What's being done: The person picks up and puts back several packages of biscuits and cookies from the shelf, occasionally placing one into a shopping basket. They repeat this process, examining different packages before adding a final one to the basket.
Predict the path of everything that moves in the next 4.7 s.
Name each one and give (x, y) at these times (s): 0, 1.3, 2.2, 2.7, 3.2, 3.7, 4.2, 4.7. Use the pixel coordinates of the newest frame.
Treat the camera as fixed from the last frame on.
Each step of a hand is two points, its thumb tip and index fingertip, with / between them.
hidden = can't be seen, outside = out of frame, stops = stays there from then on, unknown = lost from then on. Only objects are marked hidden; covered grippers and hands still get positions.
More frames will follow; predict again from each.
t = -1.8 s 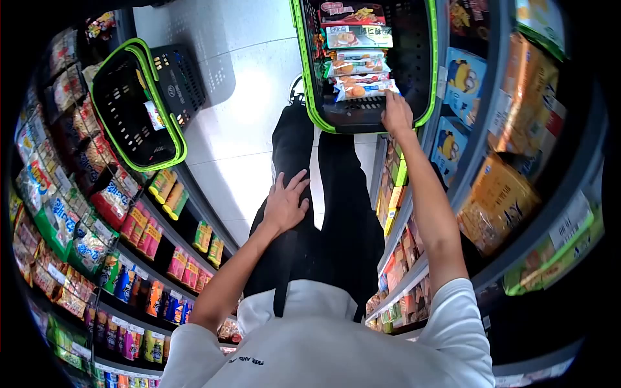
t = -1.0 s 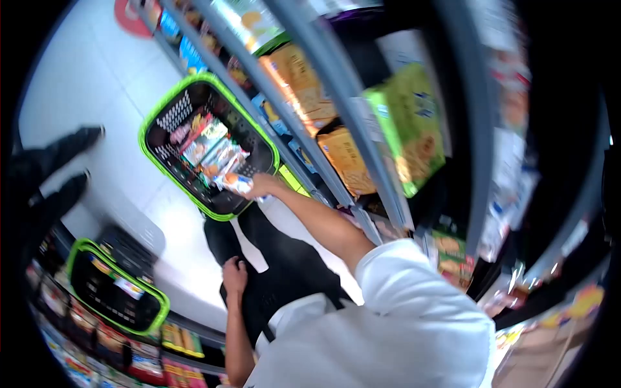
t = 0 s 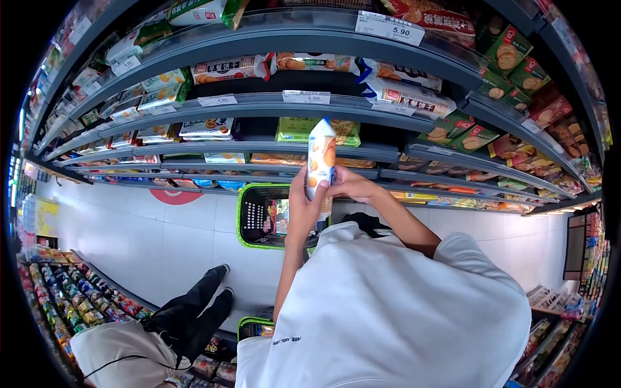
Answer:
white biscuit roll pack with blue ends: (321, 160) (395, 99) (410, 99) stops
left hand: (324, 184)/(308, 168) (377, 108)/(364, 93) (387, 97)/(368, 72) (319, 159)/(318, 145) (306, 248)/(306, 245) (347, 245)/(345, 247) (346, 239)/(346, 241) (346, 238)/(347, 239)
right hand: (324, 194)/(317, 170) (421, 109)/(412, 99) (381, 139)/(376, 122) (320, 179)/(312, 163) (322, 217)/(316, 208) (307, 216)/(306, 210) (299, 214)/(291, 216) (311, 224)/(305, 216)

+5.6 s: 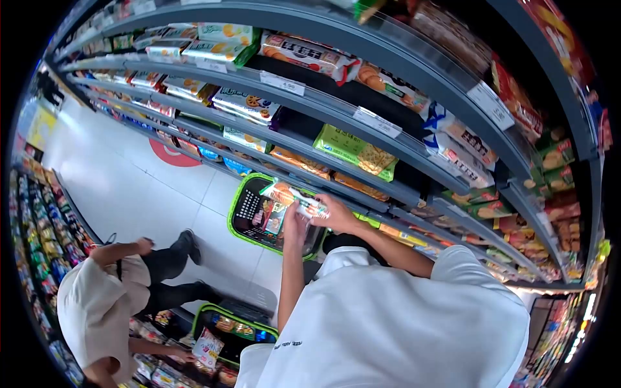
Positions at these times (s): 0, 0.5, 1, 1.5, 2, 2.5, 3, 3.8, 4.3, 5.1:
white biscuit roll pack with green ends: (297, 201) (322, 170) (361, 119) (385, 104) stops
white biscuit roll pack with red ends: (303, 227) (303, 227) (303, 227) (303, 227) (303, 227) (303, 227) (303, 228) (298, 231) (284, 164) (294, 74)
left hand: (295, 202)/(300, 196) (322, 168)/(327, 153) (376, 130)/(379, 126) (393, 128)/(397, 127) (339, 180)/(345, 177) (322, 264)/(326, 264) (336, 271)/(339, 268) (300, 250)/(303, 248) (272, 159)/(276, 153) (289, 72)/(297, 72)
right hand: (313, 223)/(317, 197) (359, 199)/(360, 178) (432, 162)/(410, 149) (441, 164)/(420, 142) (351, 189)/(341, 184) (304, 234)/(299, 226) (304, 223)/(298, 222) (311, 238)/(311, 226) (313, 181)/(321, 145) (367, 93)/(340, 88)

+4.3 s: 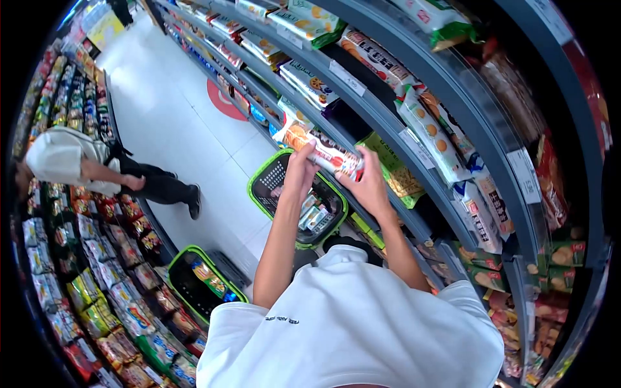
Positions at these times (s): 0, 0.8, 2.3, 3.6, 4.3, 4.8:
white biscuit roll pack with red ends: (321, 150) (360, 74) (360, 66) stops
left hand: (312, 141)/(318, 138) (356, 71)/(364, 74) outside (382, 289)/(378, 275) (330, 285)/(332, 280) (313, 291)/(316, 287)
right hand: (340, 176)/(361, 147) (417, 117)/(396, 103) (338, 193)/(335, 188) (331, 96)/(332, 72) (330, 81)/(336, 74) (331, 84)/(335, 74)

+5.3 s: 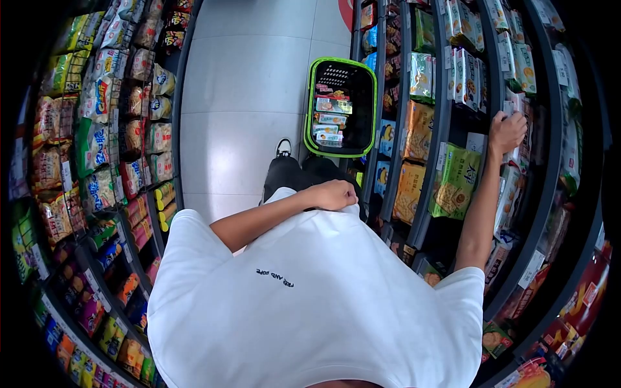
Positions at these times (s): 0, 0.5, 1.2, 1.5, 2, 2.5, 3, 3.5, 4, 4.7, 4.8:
left hand: (354, 201)/(352, 200) (348, 190)/(347, 187) (353, 162)/(352, 164) (350, 156)/(348, 156) (354, 148)/(350, 150) (353, 137)/(352, 140) (349, 128)/(348, 133) (363, 95)/(359, 101) outside/(470, 2) unknown
right hand: (508, 114)/(514, 117) (510, 115)/(515, 118) (512, 120)/(519, 121) (510, 118)/(518, 121) (510, 119)/(518, 121) (510, 119)/(518, 120) (514, 118)/(521, 116) (516, 111)/(521, 106) (443, 36)/(446, 33) (384, 26)/(385, 32) (380, 26)/(383, 32)

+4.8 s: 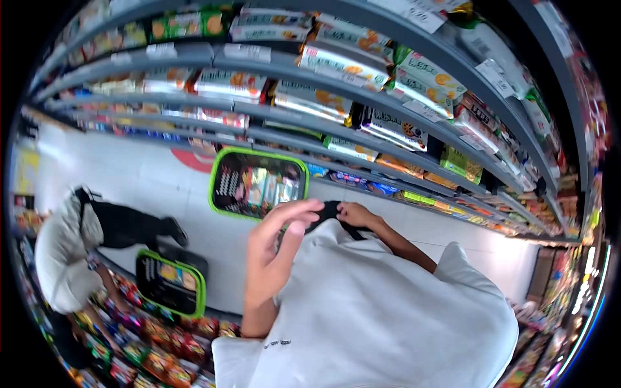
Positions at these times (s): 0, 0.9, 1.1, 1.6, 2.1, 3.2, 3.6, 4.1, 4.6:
rectangular white and green cookie pack: (467, 292) (467, 292) (467, 292) (467, 292) (467, 292) (272, 194) (274, 170) (334, 126) (424, 98)
left hand: (303, 225)/(312, 204) (309, 224)/(304, 225) (299, 232)/(294, 235) (292, 250)/(282, 246) (287, 239)/(276, 239) (285, 237)/(276, 237) (262, 185)/(269, 184) (301, 124)/(307, 116) (404, 91)/(405, 96)
right hand: (338, 218)/(339, 211) (336, 205)/(336, 198) (333, 210)/(333, 205) (292, 194)/(293, 193) (286, 193)/(286, 185) (276, 198)/(279, 188) (279, 170)/(287, 163) (359, 138)/(362, 125) (454, 126)/(452, 117)

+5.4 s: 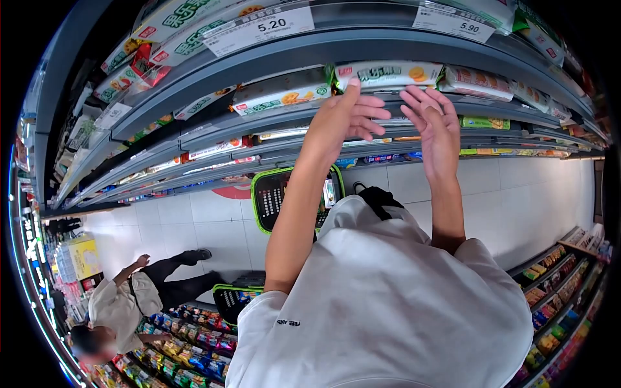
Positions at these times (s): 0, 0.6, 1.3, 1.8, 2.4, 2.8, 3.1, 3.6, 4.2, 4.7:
left hand: (354, 78)/(377, 105) (350, 93)/(319, 87) (338, 140)/(324, 126) (324, 238)/(321, 239) (329, 242)/(330, 241) (325, 247)/(327, 243) (328, 252)/(329, 247) (335, 252)/(337, 251) (340, 250)/(333, 247) (328, 243)/(323, 241)
right hand: (427, 104)/(427, 90) (418, 103)/(417, 92) (361, 130)/(356, 116) (303, 182)/(299, 177) (316, 213)/(314, 203) (327, 211)/(327, 199) (335, 215)/(336, 203) (344, 224)/(343, 215) (324, 204)/(322, 199) (312, 196)/(317, 192)

